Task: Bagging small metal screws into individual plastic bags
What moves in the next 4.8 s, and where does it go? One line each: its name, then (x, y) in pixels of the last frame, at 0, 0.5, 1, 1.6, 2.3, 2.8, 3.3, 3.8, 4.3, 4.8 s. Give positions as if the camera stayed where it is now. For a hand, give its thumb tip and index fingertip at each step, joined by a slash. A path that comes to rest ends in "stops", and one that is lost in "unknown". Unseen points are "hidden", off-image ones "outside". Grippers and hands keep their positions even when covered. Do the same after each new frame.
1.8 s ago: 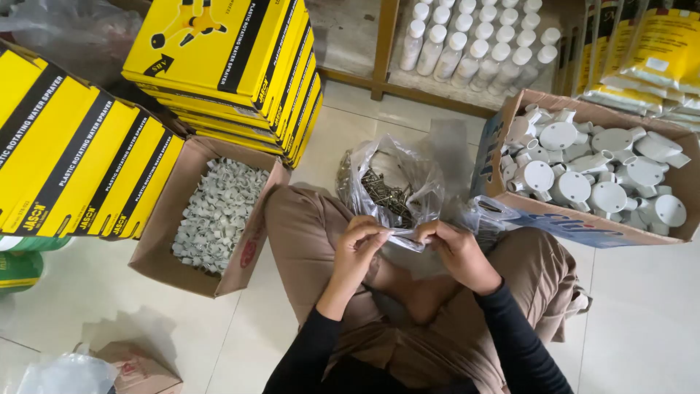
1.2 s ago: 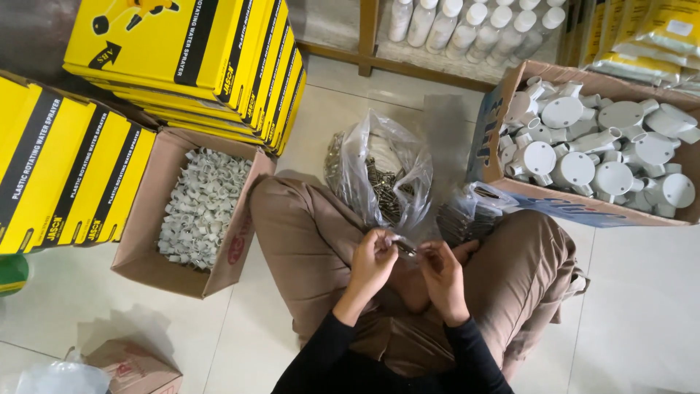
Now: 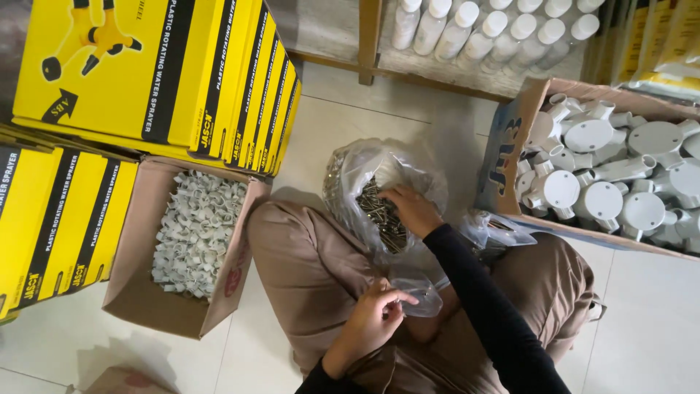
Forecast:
small clear plastic bag: (416, 295) (414, 288) (416, 292) (412, 290) (415, 295) (410, 296) (410, 317) stops
left hand: (398, 307)/(417, 302) (398, 296)/(418, 291) (397, 301)/(415, 290) (396, 299)/(412, 289) (397, 305)/(413, 295) (395, 311)/(411, 299) (395, 313)/(398, 290) (390, 308)/(388, 286) (400, 316)/(402, 293) (401, 322)/(414, 310)
right hand: (401, 210)/(379, 199) (384, 212)/(381, 198) (384, 198)/(380, 189) (403, 203)/(381, 189) (387, 199)/(383, 185) (380, 193)/(376, 187) (421, 320)/(416, 313) (426, 326)/(420, 320) (427, 328)/(420, 315) (428, 321)/(429, 313)

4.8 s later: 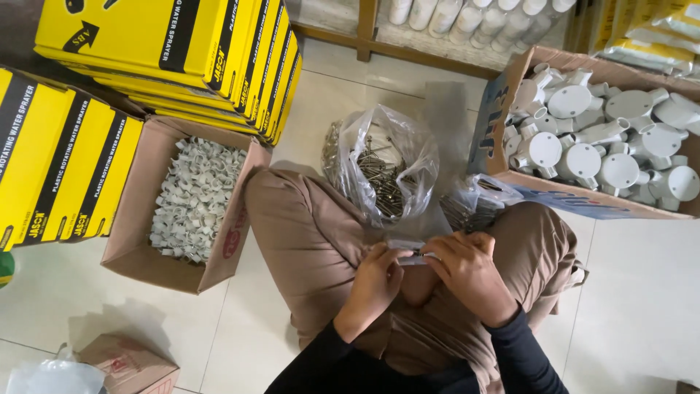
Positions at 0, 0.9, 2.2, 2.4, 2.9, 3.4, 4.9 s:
small clear plastic bag: (408, 254) (411, 238) (406, 246) (409, 248) (412, 250) (410, 250) (404, 238)
left hand: (398, 266)/(410, 254) (397, 252)/(412, 241) (396, 259)/(407, 232) (396, 259)/(405, 233) (397, 260)/(407, 235) (396, 260)/(407, 236) (390, 252)/(390, 239)
right hand: (424, 260)/(425, 254) (388, 201)/(389, 181) (409, 248)/(407, 244) (410, 247)/(411, 240) (417, 237)/(421, 231) (419, 241)/(426, 242) (402, 195)/(395, 191)

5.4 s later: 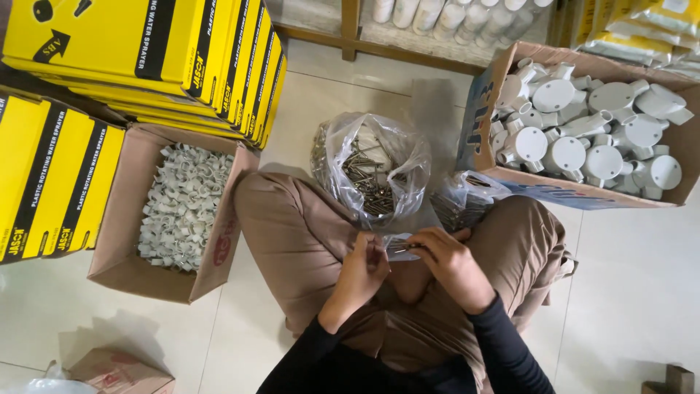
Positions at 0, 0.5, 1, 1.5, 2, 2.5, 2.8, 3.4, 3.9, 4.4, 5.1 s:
left hand: (385, 261)/(380, 245) (390, 262)/(384, 243) (387, 261)/(384, 244) (387, 251)/(383, 242) (385, 251)/(383, 241) (385, 264)/(399, 246) (389, 268)/(400, 246) (387, 266)/(391, 253) (389, 259)/(403, 242) stops
right hand: (411, 249)/(407, 241) (412, 268)/(411, 257) (411, 222)/(415, 220) (382, 191)/(373, 189) (392, 181)/(376, 171) (428, 232)/(424, 222) (411, 259)/(412, 258) (429, 228)/(421, 218) (383, 186)/(372, 175) (383, 195)/(381, 184) (376, 192)/(380, 176)

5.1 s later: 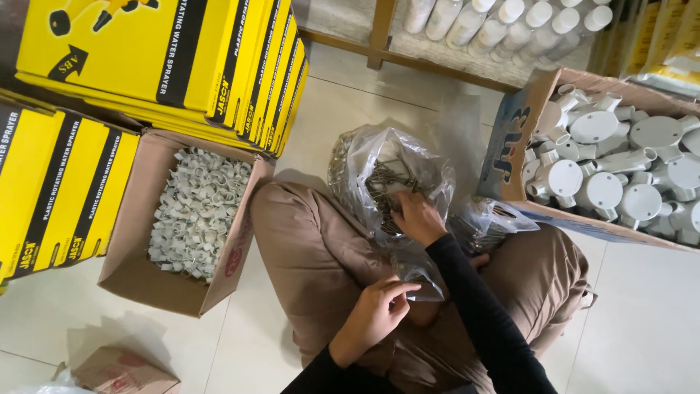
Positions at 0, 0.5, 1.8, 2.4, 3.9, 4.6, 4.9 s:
small clear plastic bag: (420, 279) (418, 277) (417, 287) (449, 298) hidden hidden hidden
small clear plastic bag: hidden hidden hidden hidden (448, 260) (406, 265) (418, 282)
left hand: (406, 299)/(420, 286) (404, 300)/(419, 282) (404, 296)/(420, 271) (440, 293)/(441, 298) (441, 272)/(441, 268) (390, 287)/(398, 277) (381, 275)/(385, 293)
right hand: (393, 213)/(397, 197) (406, 211)/(405, 205) (429, 304)/(421, 298) (466, 308)/(463, 304) (458, 290)/(459, 285) (445, 295)/(449, 308) (415, 309)/(416, 303)

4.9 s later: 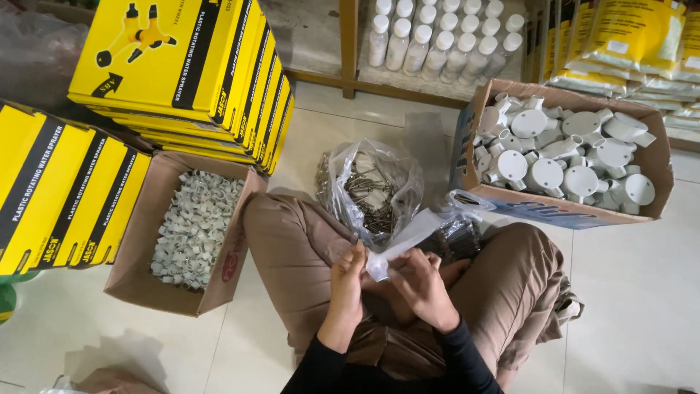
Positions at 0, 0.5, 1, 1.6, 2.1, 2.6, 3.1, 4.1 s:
small clear plastic bag: (392, 250) (386, 246) (387, 256) (402, 263) (397, 256) (384, 250) (361, 253) (321, 190)
left hand: (359, 246)/(365, 263) (357, 247)/(375, 268) (385, 278)/(376, 243) (405, 277)/(391, 255) (380, 263)/(379, 242) (393, 269)/(387, 228) (342, 240)/(348, 239) (310, 176)/(319, 159)
right hand: (391, 272)/(392, 269) (409, 262)/(387, 239) (406, 272)/(404, 242) (418, 258)/(423, 245) (413, 268)/(432, 269) (405, 257)/(394, 229) (376, 238)/(375, 215) (361, 184)/(352, 166)

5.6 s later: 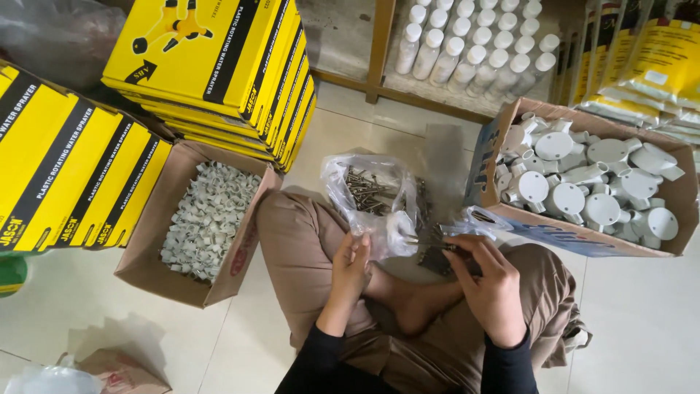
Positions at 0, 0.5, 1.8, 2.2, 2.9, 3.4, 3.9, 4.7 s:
small clear plastic bag: (388, 234) (397, 244) (393, 266) (385, 264) (382, 271) (389, 259) (381, 247) (404, 258)
pinch of metal screws: hidden hidden hidden hidden hidden (363, 187) (403, 194) (440, 272)
left hand: (366, 238)/(373, 233) (371, 248)/(379, 246) (391, 287)/(400, 275) (386, 268)/(389, 259) (384, 273)/(383, 266) (384, 265)/(386, 244) (371, 247)/(362, 220) (393, 261)/(389, 238)
right hand: (450, 254)/(448, 242) (436, 261)/(431, 248) (410, 274)/(397, 259) (399, 260)/(388, 251) (359, 194)/(361, 178) (362, 188)/(364, 180) (424, 206)/(421, 196) (459, 277)/(449, 269)

